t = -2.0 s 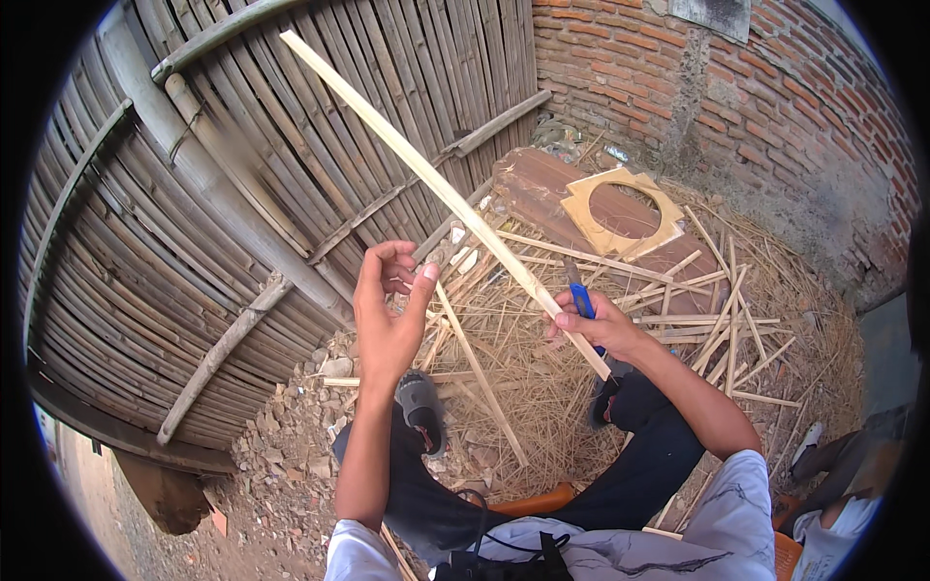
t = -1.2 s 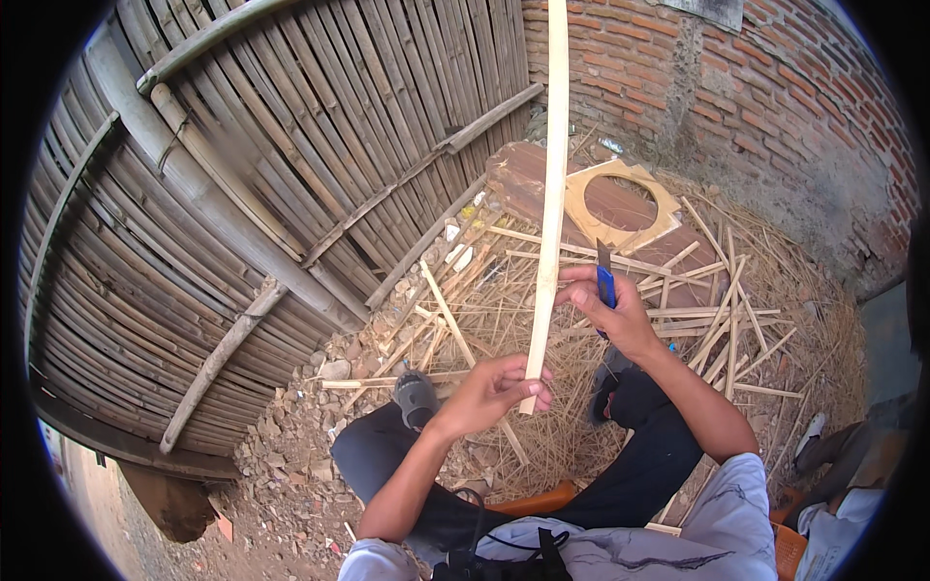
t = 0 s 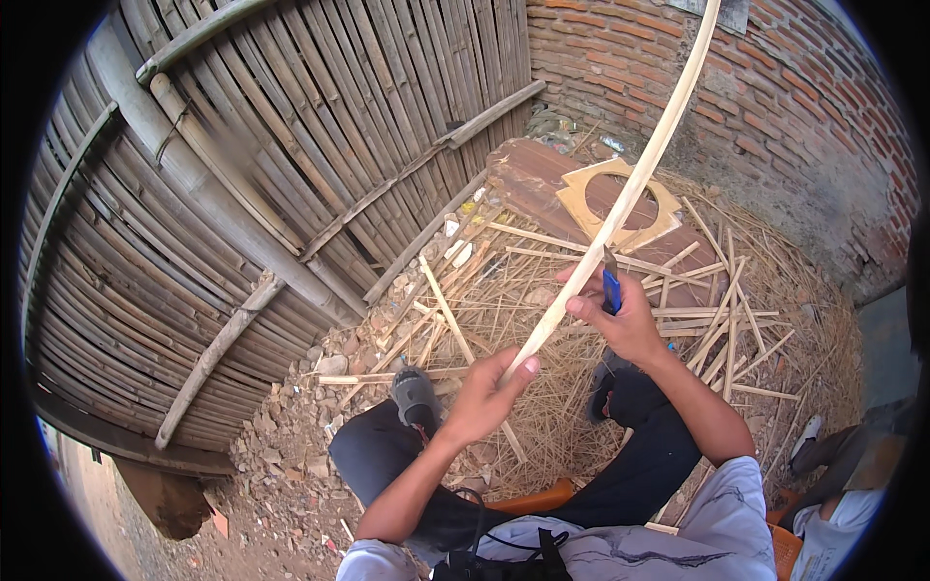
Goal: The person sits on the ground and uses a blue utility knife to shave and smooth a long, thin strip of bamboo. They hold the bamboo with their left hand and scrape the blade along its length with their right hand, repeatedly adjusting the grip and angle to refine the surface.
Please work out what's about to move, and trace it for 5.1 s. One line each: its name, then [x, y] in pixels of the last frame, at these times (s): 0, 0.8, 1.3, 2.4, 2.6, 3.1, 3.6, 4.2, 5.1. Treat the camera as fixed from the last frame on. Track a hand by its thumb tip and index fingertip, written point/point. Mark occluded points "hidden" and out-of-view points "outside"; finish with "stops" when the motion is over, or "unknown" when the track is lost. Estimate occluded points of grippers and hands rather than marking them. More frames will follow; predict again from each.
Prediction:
long pale bamboo strip: [639, 177] [600, 176] [593, 181] [579, 257] [565, 282] [491, 301] [524, 240] [567, 218] [570, 251]
blue utility knife: [612, 290] [558, 341] [551, 337] [644, 235] [653, 224] [641, 258] [567, 339] [527, 402] [540, 371]
left hand: [536, 361]/[532, 371] [523, 360]/[519, 359] [515, 355]/[511, 360] [462, 430]/[451, 438] [437, 455]/[427, 473] [408, 469]/[393, 484] [461, 423]/[455, 432] [493, 419]/[492, 427] [480, 421]/[469, 432]
right hand: [565, 303]/[560, 275] [540, 358]/[550, 329] [537, 349]/[546, 323] [630, 232]/[635, 224] [641, 215]/[644, 210] [633, 264]/[642, 252] [559, 345]/[564, 325] [514, 416]/[522, 392] [527, 384]/[537, 364]

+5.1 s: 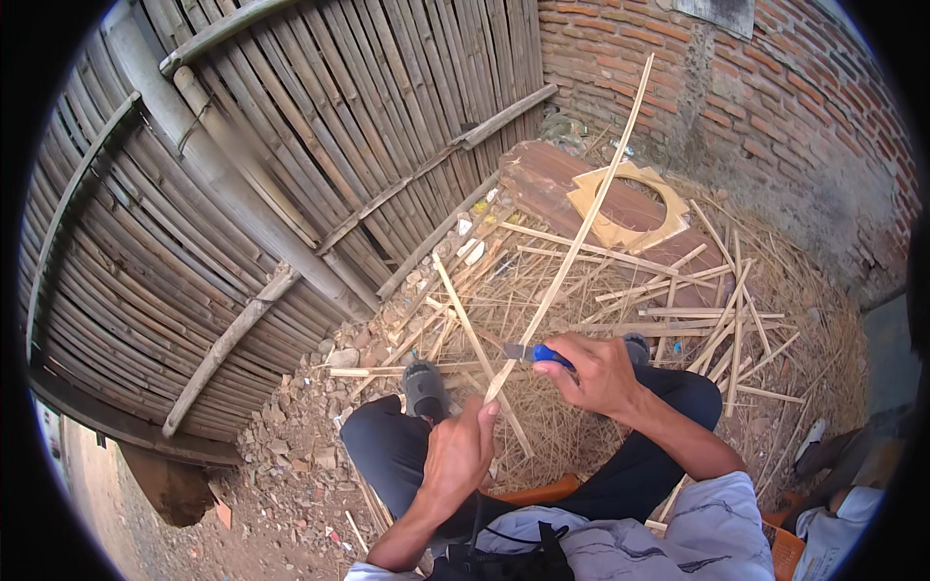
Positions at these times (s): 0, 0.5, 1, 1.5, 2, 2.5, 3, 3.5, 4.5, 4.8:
long pale bamboo strip: [578, 243] [584, 243] [551, 283] [492, 310] [598, 263] [565, 217] [561, 213] [560, 232] [525, 252] [581, 251]
blue utility knife: [549, 356] [607, 291] [635, 226] [634, 229] [630, 264] [556, 358] [537, 376] [562, 333] [586, 326] [547, 376]
left hand: [490, 405]/[480, 417] [475, 419]/[466, 431] [431, 460]/[422, 476] [417, 471]/[404, 486] [501, 419]/[482, 429] [506, 392]/[500, 398] [514, 394]/[512, 381] [506, 405]/[506, 413] [462, 423]/[462, 433] [490, 426]/[492, 440]
right hand: [536, 368]/[547, 350] [594, 296]/[602, 284] [625, 223]/[629, 220] [625, 214]/[608, 223] [594, 263]/[584, 253] [539, 374]/[549, 352] [524, 389]/[533, 368] [545, 344]/[555, 325] [568, 335]/[576, 320] [533, 388]/[543, 367]

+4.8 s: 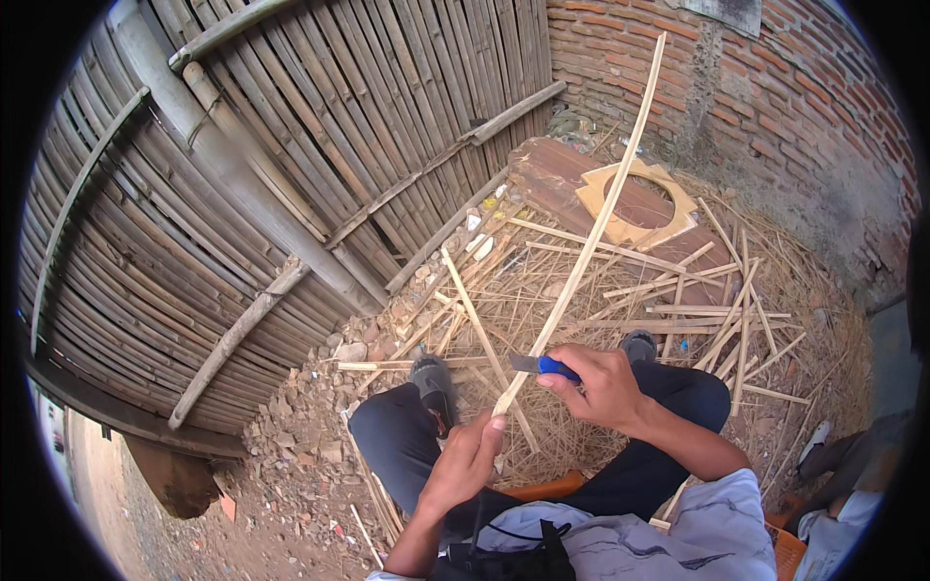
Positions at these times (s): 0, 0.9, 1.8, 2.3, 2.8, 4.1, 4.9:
long pale bamboo strip: [590, 245] [585, 251] [566, 310] [573, 292] [599, 288] [576, 234] [585, 250]
blue utility knife: [555, 369] [576, 332] [676, 207] [634, 274] [654, 275] [543, 386] [581, 339]
left hand: [498, 418]/[499, 432] [495, 412]/[493, 430] [423, 467]/[417, 476] [450, 450]/[430, 460] [492, 415]/[481, 414] [541, 394]/[526, 383] [517, 412]/[513, 422]
right hand: [541, 380]/[552, 360] [560, 340]/[571, 325] [667, 197]/[671, 200] [611, 270]/[601, 260] [620, 270]/[616, 264] [535, 397]/[540, 376] [564, 349]/[579, 331]

